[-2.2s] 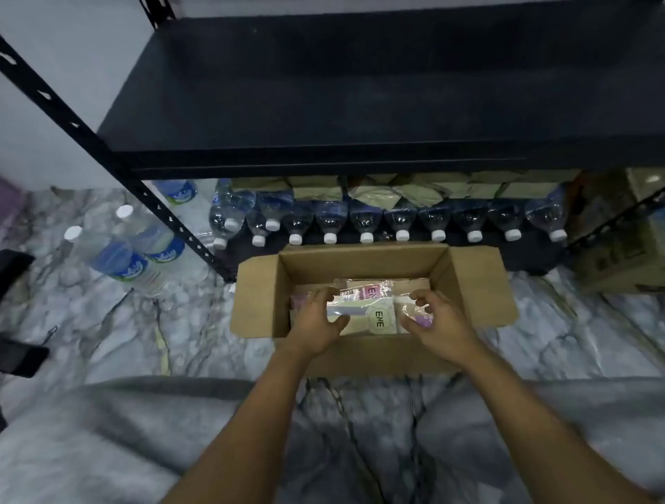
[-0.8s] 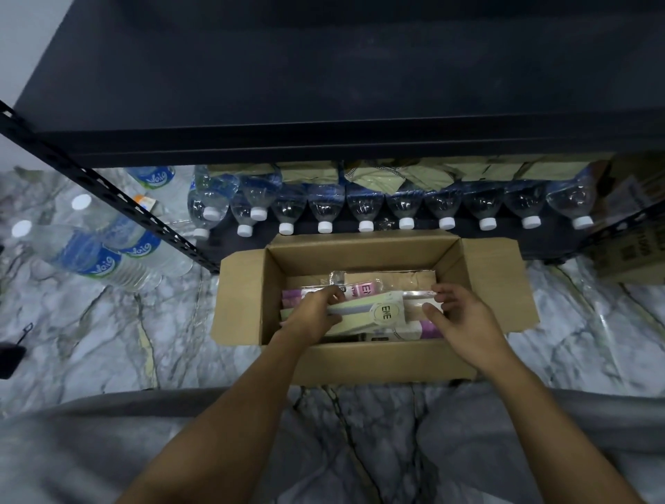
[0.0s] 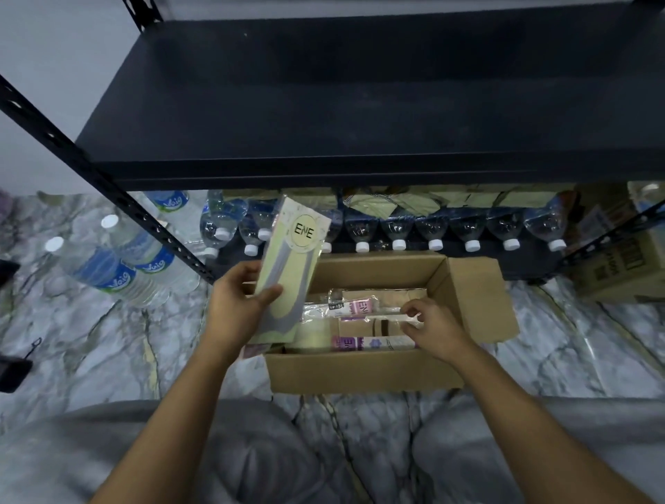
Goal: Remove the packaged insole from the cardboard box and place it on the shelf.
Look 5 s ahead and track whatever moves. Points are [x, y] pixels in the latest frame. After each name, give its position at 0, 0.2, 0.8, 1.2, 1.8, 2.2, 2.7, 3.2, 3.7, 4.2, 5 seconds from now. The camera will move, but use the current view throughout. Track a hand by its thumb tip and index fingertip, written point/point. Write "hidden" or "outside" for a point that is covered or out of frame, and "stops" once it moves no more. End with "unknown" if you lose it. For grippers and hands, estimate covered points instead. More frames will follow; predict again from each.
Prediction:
green packs with grey insole: [288, 274] [285, 271] [301, 265] [304, 265] [309, 266] [312, 275] [278, 265] [158, 128] [178, 77] [188, 89] [183, 122]
purple and beige insole packs: [376, 333] [373, 331] [371, 333] [372, 331] [373, 336] [375, 322] [398, 294] [345, 106] [287, 79] [273, 90] [271, 101]
left hand: [279, 285]/[269, 267] [278, 285]/[268, 267] [295, 278]/[288, 261] [297, 279]/[290, 260] [300, 282]/[294, 264] [301, 287]/[296, 269] [269, 282]/[256, 261] [148, 140]/[133, 120] [170, 73]/[160, 69] [173, 86]/[172, 91] [216, 110]/[201, 80]
right hand: [401, 324]/[399, 313] [402, 323]/[400, 306] [401, 332]/[401, 329] [395, 331]/[395, 328] [395, 335]/[394, 316] [397, 320]/[393, 313] [437, 311]/[431, 298] [364, 130]/[358, 131] [295, 78]/[302, 82] [285, 84]/[310, 88] [307, 117]/[326, 98]

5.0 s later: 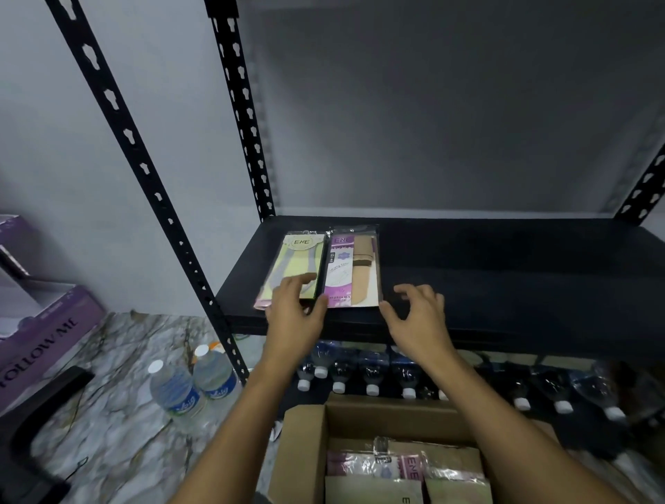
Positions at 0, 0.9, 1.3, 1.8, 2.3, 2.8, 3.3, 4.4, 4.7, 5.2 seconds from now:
green packs with white insole: [372, 492] [372, 492] [372, 492] [388, 491] [391, 492] [391, 494] [392, 498] [372, 443] [372, 442] [371, 430]
green packs with pink insole: [457, 493] [457, 493] [457, 493] [457, 493] [457, 493] [457, 493] [457, 493] [430, 501] outside [435, 473]
left hand: [325, 295]/[317, 275] [389, 474]/[380, 452] [388, 485]/[382, 447] [382, 495]/[383, 465] [385, 498]/[383, 480] [385, 496]/[388, 473] outside/[390, 489] [363, 444]/[355, 436] [364, 445]/[356, 436] [360, 435]/[353, 425]
right hand: [383, 301]/[395, 286] [444, 487]/[442, 464] [448, 491]/[450, 471] [447, 487]/[449, 469] [449, 482]/[451, 470] [451, 483]/[452, 472] [457, 485]/[455, 474] outside/[458, 502] outside [457, 488]/[453, 468]

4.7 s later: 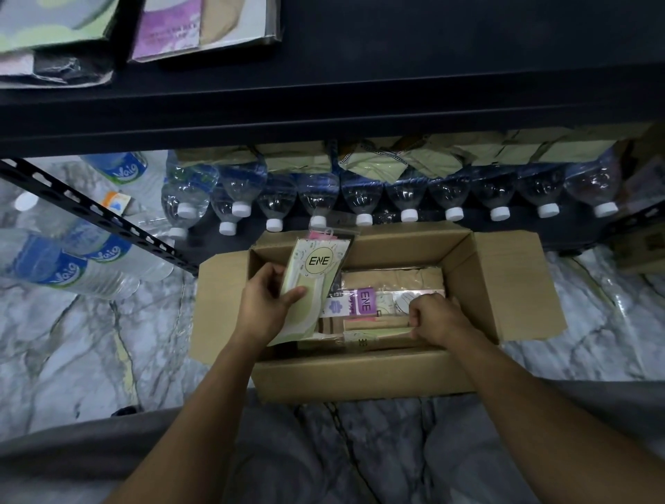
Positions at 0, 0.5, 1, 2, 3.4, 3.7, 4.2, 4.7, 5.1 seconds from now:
green packs with white insole: [309, 288] [303, 274] [259, 277] outside [41, 25] stops
green packs with pink insole: [382, 333] [390, 304] [428, 259] outside [199, 15] stops
purple and beige insole packs: [348, 304] [348, 304] [348, 304] [348, 304] [348, 304] [348, 304] [348, 304] [331, 314] [336, 330]
left hand: [304, 288]/[292, 281] [294, 281]/[283, 271] [249, 286]/[229, 277] outside [297, 243]/[269, 189] [334, 302]/[306, 262] [329, 317]/[323, 289] [324, 319]/[323, 289] [330, 341]/[326, 328]
right hand: [416, 330]/[418, 326] [415, 313]/[413, 295] [469, 279]/[471, 267] outside [364, 229]/[379, 174] [415, 302]/[422, 265] [408, 307]/[409, 288] [405, 303]/[405, 292] [409, 304]/[409, 296]

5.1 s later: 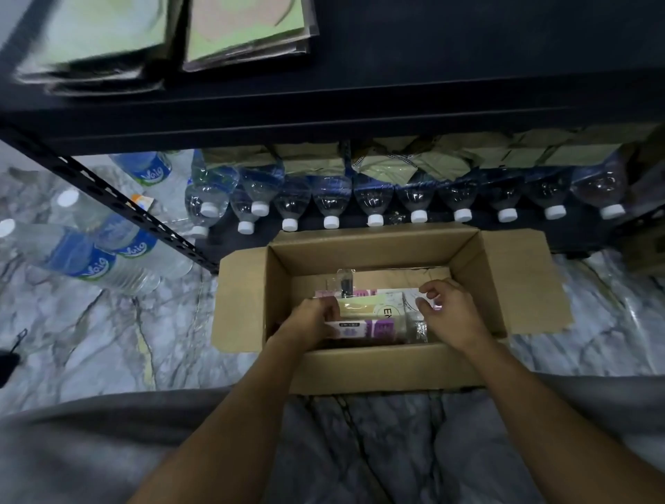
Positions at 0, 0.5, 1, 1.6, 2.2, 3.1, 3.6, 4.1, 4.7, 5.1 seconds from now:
purple and beige insole packs: [348, 324] [350, 323] [351, 323] [356, 314] [289, 273] [294, 257] [307, 257] [303, 259] [303, 250] [306, 252]
pink and beige insole packs: [395, 286] [395, 286] [395, 286] [395, 286] [395, 286] [387, 297] [388, 304] [389, 308] stops
left hand: [343, 335]/[339, 322] [339, 327]/[344, 305] [339, 322]/[338, 300] [343, 324]/[339, 313] [269, 290]/[252, 282] [279, 276]/[263, 270] [287, 275]/[274, 267] [282, 280]/[270, 271] [283, 270]/[269, 264] [283, 272]/[271, 264]
right hand: [419, 300]/[419, 292] [423, 297]/[423, 290] [427, 292]/[425, 284] [431, 281]/[429, 274] [426, 295]/[424, 280] [406, 292]/[409, 268] [405, 315]/[416, 302] [398, 307]/[401, 284] [395, 303]/[398, 280] [399, 310]/[408, 290]

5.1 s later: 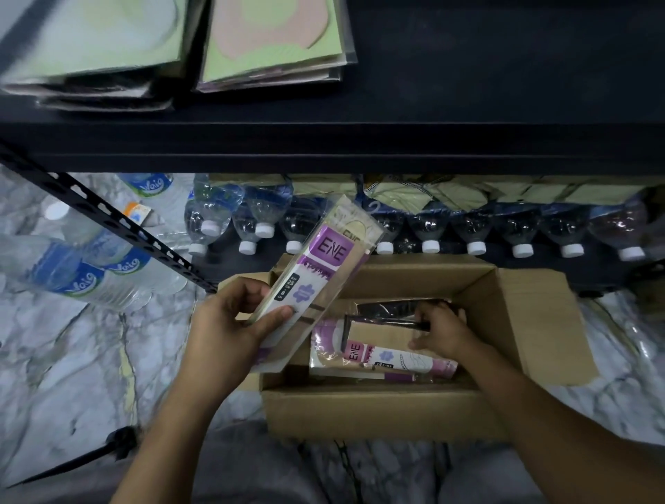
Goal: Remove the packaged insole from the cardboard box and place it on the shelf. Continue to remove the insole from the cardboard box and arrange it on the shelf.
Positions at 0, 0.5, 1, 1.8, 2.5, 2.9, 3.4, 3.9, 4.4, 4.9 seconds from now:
purple and beige insole packs: [314, 286] [303, 297] [194, 293] [125, 18] outside [98, 31] stops
pink and beige insole packs: [398, 345] [404, 345] [479, 401] outside [271, 6] stops
purple and beige insole packs: [338, 355] [338, 355] [338, 355] [338, 355] [338, 355] [338, 355] [338, 355] [338, 355] [373, 353] [372, 353]
left hand: [290, 310]/[278, 301] [276, 329]/[256, 321] [76, 394]/[39, 366] outside outside [237, 207]/[207, 164] [348, 359]/[331, 330] [355, 351]/[353, 322] [349, 356]/[354, 320] [358, 361]/[356, 324]
right hand: [407, 346]/[417, 326] [421, 348]/[423, 339] [527, 432]/[533, 396] outside outside [419, 220]/[442, 171] [450, 359]/[455, 333] [433, 340]/[433, 328] [428, 335]/[427, 327] [431, 334]/[428, 326]

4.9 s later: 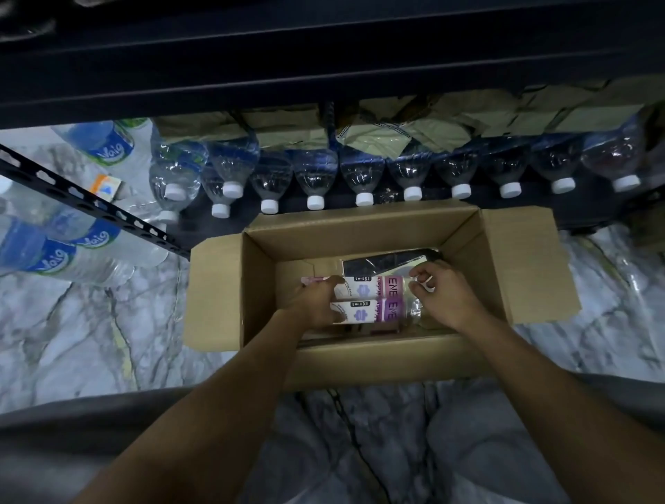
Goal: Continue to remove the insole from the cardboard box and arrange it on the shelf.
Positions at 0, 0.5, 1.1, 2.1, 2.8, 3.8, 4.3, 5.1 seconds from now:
purple and beige insole packs: [353, 306] [349, 301] [347, 295] [254, 281] [269, 276] [263, 274] [240, 269] hidden
green packs with grey insole: [405, 270] [405, 270] [405, 270] [385, 293] [382, 287] [390, 301] [386, 303] [346, 191]
left hand: [344, 315]/[341, 279] [346, 312]/[337, 270] [337, 299]/[331, 277] [236, 295]/[233, 273] [254, 297]/[247, 273] [247, 297]/[243, 274] [229, 288]/[217, 272] unknown
right hand: [414, 282]/[411, 275] [412, 279]/[411, 272] [427, 264]/[423, 255] [394, 294]/[391, 261] [393, 286]/[401, 275] [395, 286]/[406, 267] [398, 301]/[399, 290] [435, 252]/[436, 253]

